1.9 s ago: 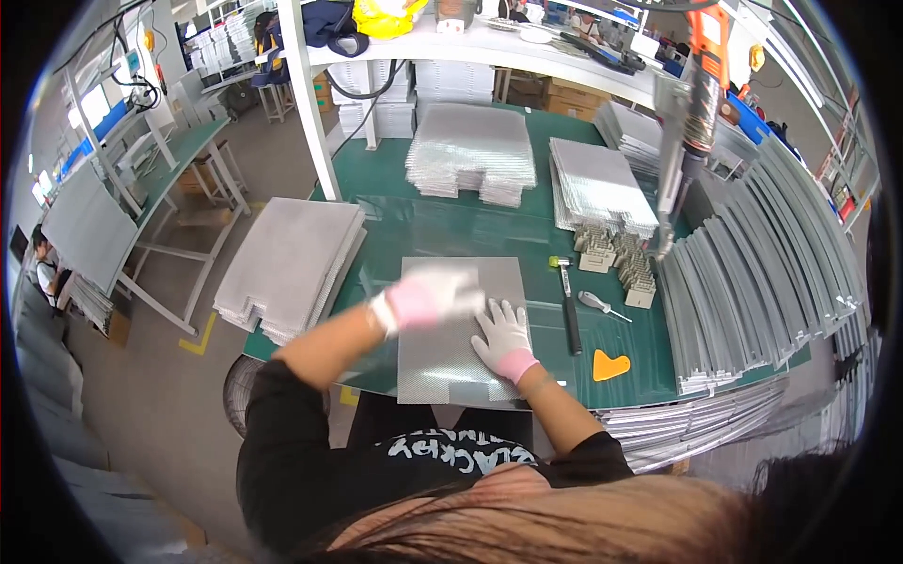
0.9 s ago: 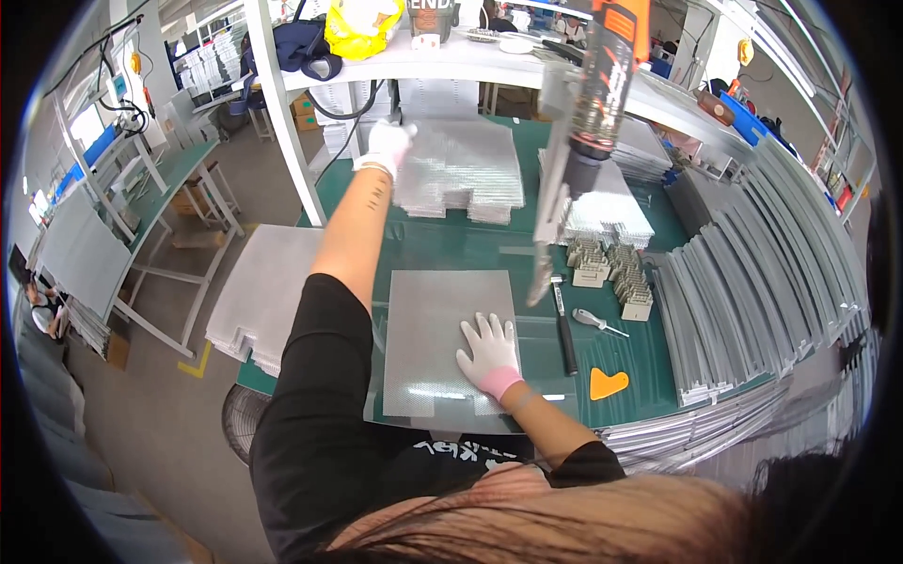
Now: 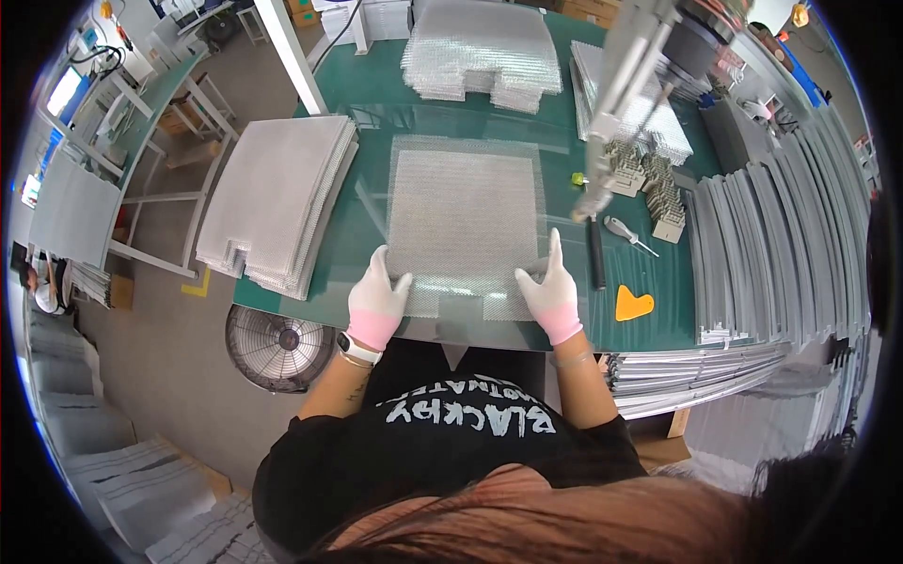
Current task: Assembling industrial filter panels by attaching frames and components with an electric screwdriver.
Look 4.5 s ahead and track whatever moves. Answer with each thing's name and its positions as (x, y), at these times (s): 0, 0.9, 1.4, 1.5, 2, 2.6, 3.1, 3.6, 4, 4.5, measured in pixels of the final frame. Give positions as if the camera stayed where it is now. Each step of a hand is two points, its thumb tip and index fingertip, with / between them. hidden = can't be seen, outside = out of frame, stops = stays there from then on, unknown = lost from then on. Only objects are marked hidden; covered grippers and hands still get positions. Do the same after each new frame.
shiny coarse mesh sheet: (631, 102) (631, 102) (627, 93) (626, 91) (451, 133) (469, 220) (469, 225) (484, 243) (484, 243) (474, 259)
beige plastic latch: (667, 230) (667, 230) (667, 230) (667, 230) (667, 230) (667, 230) (667, 230) (667, 230) (672, 232) (473, 371)
left hand: (409, 276)/(383, 247) (409, 275)/(403, 238) (398, 276)/(383, 236) (400, 275)/(387, 235) (470, 239)/(463, 206) (430, 267)/(403, 218) (431, 266)/(407, 222) (423, 262)/(404, 216) (429, 301)/(413, 265) (439, 334)/(453, 339)
right hand: (522, 274)/(560, 231) (573, 176)/(581, 173) (631, 115)/(654, 111) (637, 96)/(664, 102) (490, 293)/(516, 238) (529, 273)/(563, 231) (522, 273)/(544, 239) (583, 232)/(587, 225) (666, 233)/(687, 233) (475, 380)/(473, 365)

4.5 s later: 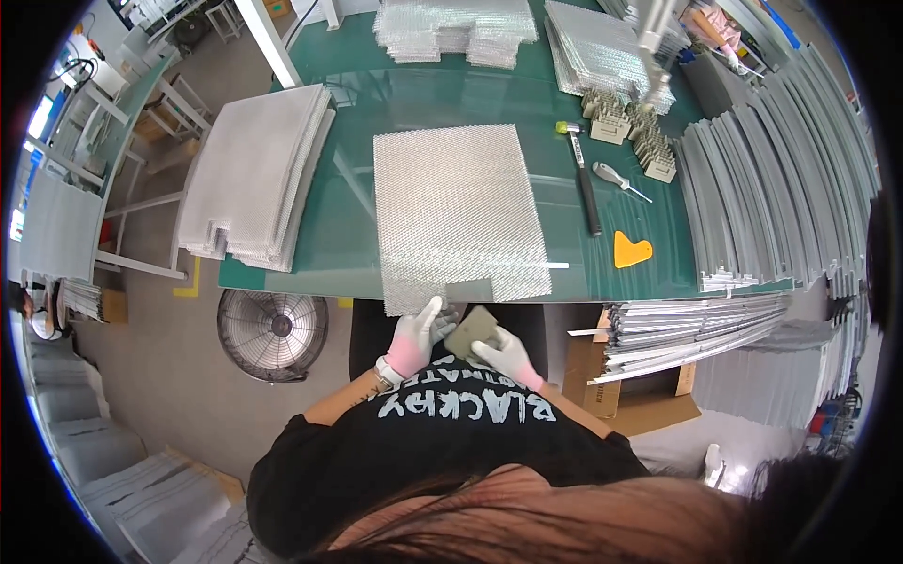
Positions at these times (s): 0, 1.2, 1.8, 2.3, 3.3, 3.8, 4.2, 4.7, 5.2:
shiny coarse mesh sheet: (460, 211) (448, 224) (470, 249) (470, 251) (463, 186) (455, 187) stops
beige plastic latch: (471, 333) (452, 317) (509, 327) (503, 333) (469, 279) (452, 251) stops
bendable aluminum frame strip: hidden hidden hidden hidden (682, 352) (664, 364) (562, 324) (588, 418) (528, 343)
left hand: (432, 298)/(446, 303) (457, 341)/(464, 337) (516, 311)/(531, 274) (506, 312)/(525, 284) (488, 267)/(506, 238) (495, 370)/(509, 350) (320, 249)/(367, 248) (284, 220)/(335, 263) (472, 300)/(475, 284)
right hand: (474, 344)/(471, 329) (481, 311)/(473, 317) (526, 308)/(511, 310) (517, 312)/(511, 308) (621, 358)/(634, 364) (567, 377)/(563, 367) (653, 350)/(649, 346) (724, 187)/(708, 198) (552, 209)/(544, 218)

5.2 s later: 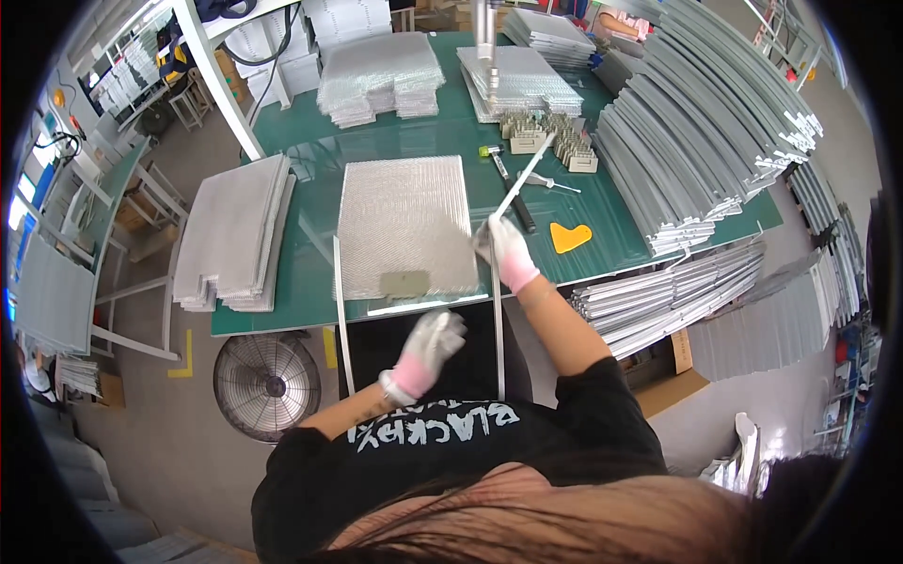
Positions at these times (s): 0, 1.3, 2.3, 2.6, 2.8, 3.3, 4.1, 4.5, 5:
shiny coarse mesh sheet: (406, 226) (399, 182) (400, 190) (386, 196) (397, 193) (413, 141) (347, 28) (355, 31) (384, 169)
beige plastic latch: (405, 283) (398, 231) (412, 238) (402, 235) (415, 237) (443, 246) (363, 157) (377, 166) (397, 262)
bendable aluminum frame strip: (499, 345) (495, 342) (512, 329) (507, 317) (510, 318) (526, 331) (476, 242) (479, 235) (493, 210)
left hand: (437, 312)/(438, 300) (455, 212)/(474, 205) (457, 233)/(485, 234) (335, 252)/(323, 238) (344, 250)/(342, 230) (345, 271)/(331, 240) (265, 184)/(258, 171) (279, 191)/(274, 175) (316, 259)/(315, 235)
right hand: (491, 221)/(486, 230) (482, 283)/(483, 252) (465, 210)/(470, 213) (463, 214)/(466, 216) (476, 218)/(478, 220) (524, 225)/(518, 221) (458, 136)/(475, 147) (466, 142)/(486, 159) (475, 210)/(467, 186)

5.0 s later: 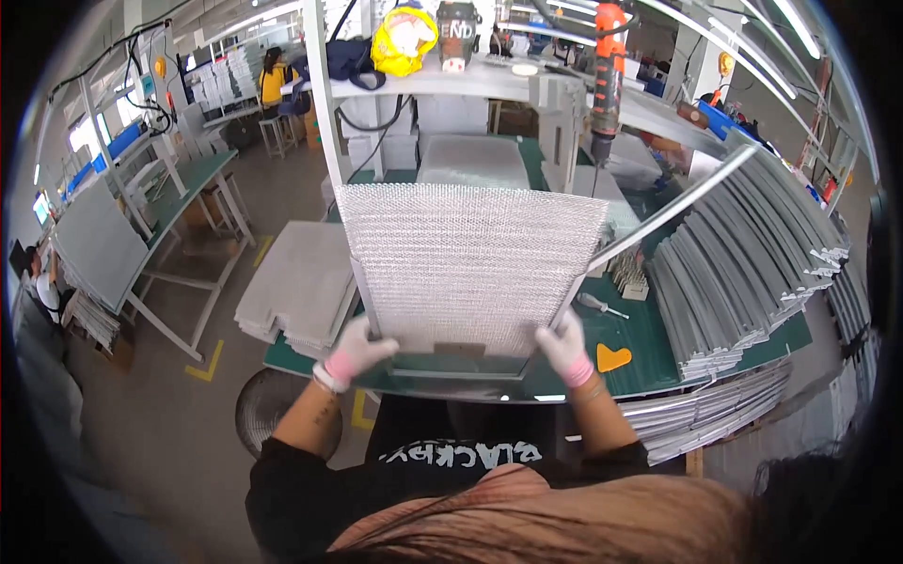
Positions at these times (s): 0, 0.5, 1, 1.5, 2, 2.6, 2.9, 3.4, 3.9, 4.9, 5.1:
shiny coarse mesh sheet: (466, 268) (462, 321) (458, 309) (466, 412) (466, 333) (461, 333) (456, 320) (465, 321) (475, 319) (455, 297) (454, 295)
beige plastic latch: (459, 351) (454, 368) (451, 356) (452, 357) (452, 360) (453, 364) (454, 361) (464, 349) (465, 347) (444, 342) (439, 344)
bendable aluminum frame strip: (553, 324) (558, 319) (547, 322) (539, 369) (564, 312) (557, 337) (550, 338) (549, 328) (557, 324) (538, 302) (534, 301)
orange plastic scraper: (611, 358) (611, 358) (611, 358) (611, 358) (611, 358) (611, 358) (611, 358) (611, 358) (605, 357) (584, 403) (454, 390)
left hand: (389, 331)/(392, 310) (389, 331)/(386, 308) (358, 285)/(360, 271) (347, 447)/(379, 460) (386, 337)/(381, 337) (420, 373)/(392, 355) (419, 372)/(390, 355) (382, 326)/(374, 301) (361, 292)/(364, 289) (376, 270)/(375, 260) (382, 265)/(381, 254)
right hand: (539, 322)/(536, 301) (536, 320)/(535, 310) (566, 280)/(563, 264) (585, 435)/(582, 429) (571, 321)/(567, 315) (567, 297)/(567, 291) (569, 289)/(566, 287) (565, 296)/(564, 291) (607, 369)/(613, 342) (587, 416)/(584, 404) (472, 397)/(476, 391)

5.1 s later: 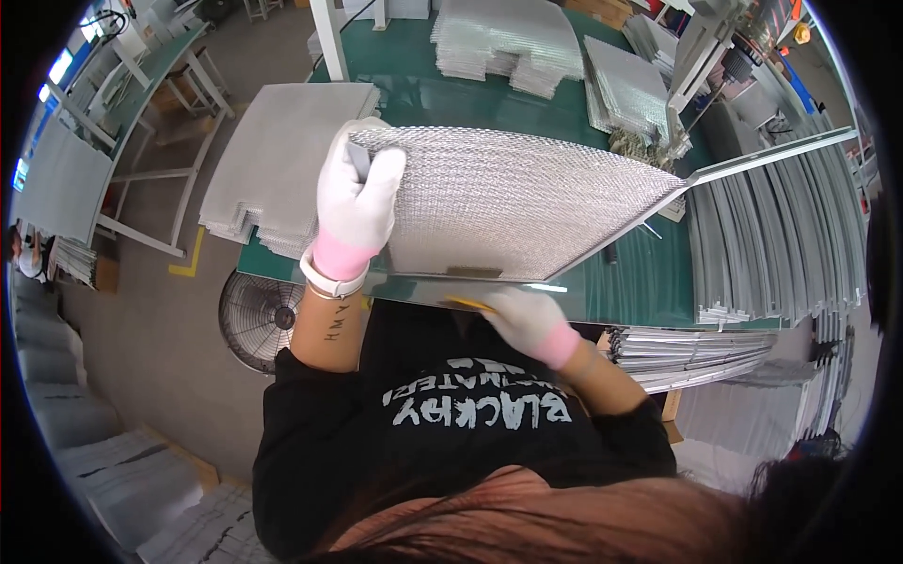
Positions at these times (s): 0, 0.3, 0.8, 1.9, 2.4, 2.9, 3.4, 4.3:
shiny coarse mesh sheet: (501, 202) (504, 204) (500, 228) (509, 246) (483, 258) (486, 245) (478, 245) (450, 179)
beige plastic latch: (474, 272) (478, 276) (471, 279) (502, 299) (486, 309) (469, 311) (464, 309) (386, 169)
bendable aluminum frame strip: (614, 235) (611, 240) (612, 260) (615, 281) (602, 294) (599, 297) (595, 296) (463, 144)
orange plastic scraper: (470, 303) (546, 291) (631, 275) stops
small black-handled mallet: (611, 250) (611, 250) (611, 250) (611, 250) (611, 250) (611, 250) (611, 250) (627, 220)
left hand: (394, 149)/(392, 131) (407, 154)/(402, 136) (395, 194)/(392, 177) (374, 211)/(374, 203) (406, 217)/(389, 190) (401, 164)/(343, 132) (376, 164)/(345, 125) (602, 241)/(639, 218)
right hand: (491, 313)/(496, 306) (433, 283)/(431, 281) (643, 283)/(654, 276) (645, 233)/(639, 202) (570, 221)/(534, 192) (576, 206)/(515, 163) (570, 214)/(513, 169) (622, 254)/(627, 225)

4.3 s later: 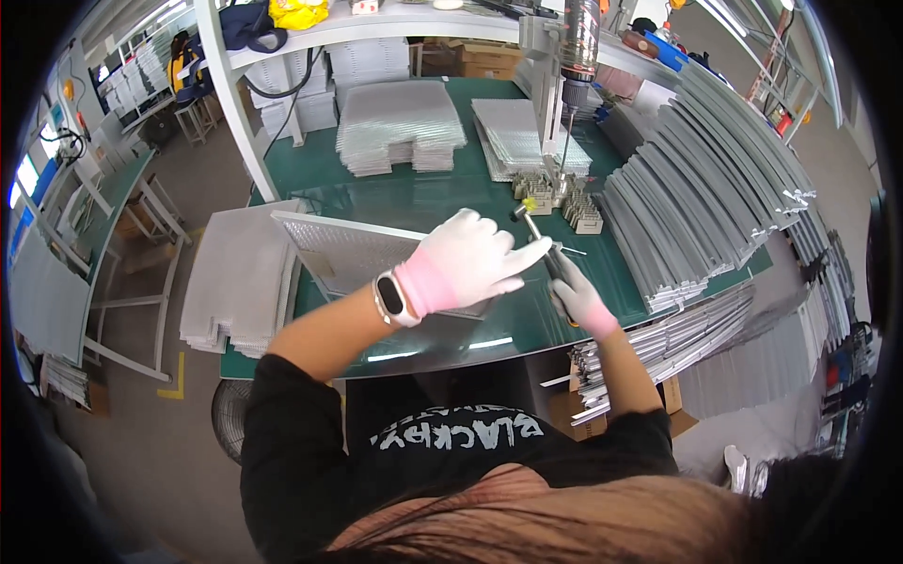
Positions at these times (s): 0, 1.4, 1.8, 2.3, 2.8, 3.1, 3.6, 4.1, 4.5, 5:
shiny coarse mesh sheet: (367, 259) (389, 250) (388, 248) (375, 244) (372, 238) (367, 240) (371, 239) (376, 242) stops
beige plastic latch: (316, 262) (328, 245) (327, 246) (318, 241) (316, 238) (310, 240) (318, 237) stops
bendable aluminum frame strip: (370, 230) (390, 210) (389, 211) (376, 204) (375, 200) (365, 202) (374, 203) stops
small black-handled mallet: (546, 251) (558, 279) (533, 299) stops
orange and black electric screwdriver with gray feeder: (571, 49) (571, 49) (575, 52) (601, 94) (637, 86) (541, 135) (544, 144) (587, 124) (568, 142) (568, 154)
left hand: (507, 275)/(533, 244) (536, 255)/(502, 256) (528, 249)/(510, 262) (524, 248)/(496, 250) (526, 257)/(509, 241) (523, 262)/(513, 230) (515, 259)/(509, 236) (515, 255)/(497, 238) (515, 260)/(502, 241) (514, 257)/(506, 238)
right hand: (555, 283)/(554, 255) (566, 314)/(566, 280) (592, 48)/(623, 10) (672, 0)/outside (686, 25)/(670, 7) (635, 79)/(606, 73) (621, 100)/(585, 72) (650, 80)/(621, 74) (628, 101)/(605, 92) (620, 112)/(597, 99)

